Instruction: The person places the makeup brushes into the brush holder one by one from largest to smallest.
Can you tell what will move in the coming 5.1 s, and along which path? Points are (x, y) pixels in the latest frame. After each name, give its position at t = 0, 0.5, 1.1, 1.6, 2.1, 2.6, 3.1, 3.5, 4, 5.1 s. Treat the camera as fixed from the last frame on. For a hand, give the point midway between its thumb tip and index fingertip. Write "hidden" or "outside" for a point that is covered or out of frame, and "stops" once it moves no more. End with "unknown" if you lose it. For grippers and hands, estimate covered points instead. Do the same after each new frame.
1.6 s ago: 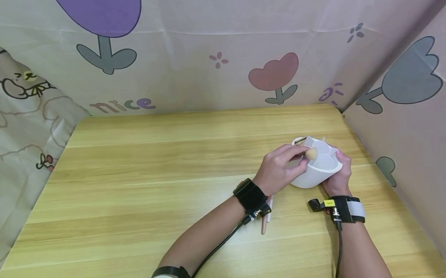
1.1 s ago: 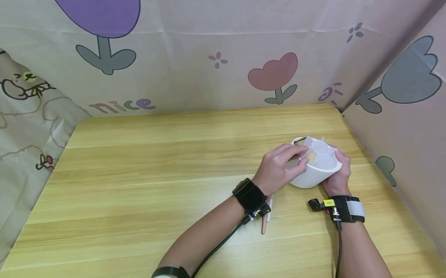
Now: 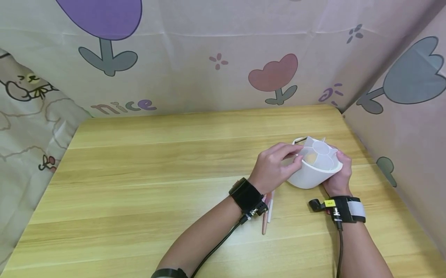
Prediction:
pink makeup brush with pink bristles: hidden (260, 197) (260, 197) (260, 197) (260, 197) (260, 197) (261, 195) (261, 195) (261, 195) (273, 173)
left hand: (307, 154) (297, 152) (292, 157) (288, 166) (282, 175) (276, 180) (277, 182) (277, 183) (276, 184) (277, 174)

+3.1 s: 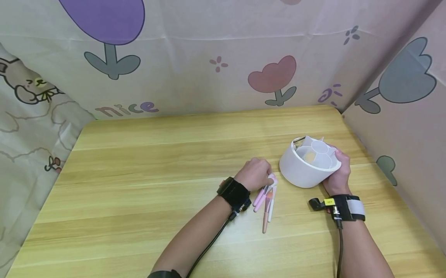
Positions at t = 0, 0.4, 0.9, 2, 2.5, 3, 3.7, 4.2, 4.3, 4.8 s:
pink makeup brush with pink bristles: (261, 194) (261, 194) (261, 194) (272, 172) (273, 164) (276, 164) stops
left hand: (276, 181) (277, 182) (276, 183) (276, 173) (278, 165) (282, 165) (283, 166) stops

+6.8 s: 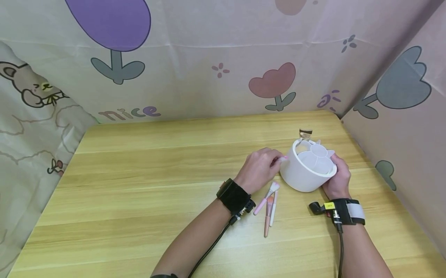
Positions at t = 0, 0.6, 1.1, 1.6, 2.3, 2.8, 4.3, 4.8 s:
pink makeup brush with pink bristles: (283, 160) (287, 156) (291, 152) (294, 150) (300, 146) (297, 147) (311, 166) (311, 166)
left hand: (287, 160) (293, 158) (295, 155) (298, 153) (304, 147) (303, 145) (309, 158) (299, 159)

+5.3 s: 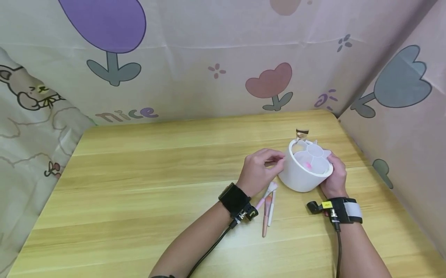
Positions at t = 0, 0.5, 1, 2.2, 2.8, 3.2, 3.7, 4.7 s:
pink makeup brush with white and pink bristles: (265, 198) (265, 198) (265, 198) (263, 201) (261, 200) (270, 188) (273, 185) (277, 180)
left hand: (289, 160) (287, 172) (284, 183) (279, 196) (276, 194) (272, 194) (275, 191) (281, 184)

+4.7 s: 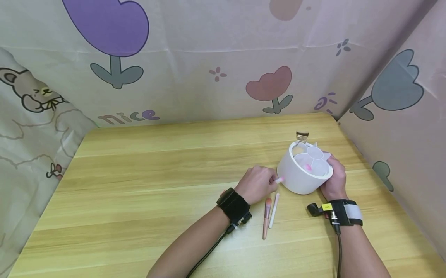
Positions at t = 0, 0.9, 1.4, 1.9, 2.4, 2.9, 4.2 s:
pink makeup brush with white and pink bristles: (277, 181) (278, 182) (279, 182) (280, 182) (279, 182) (280, 181) (287, 171)
left hand: (281, 186) (281, 187) (280, 187) (280, 187) (279, 187) (279, 187) (289, 174)

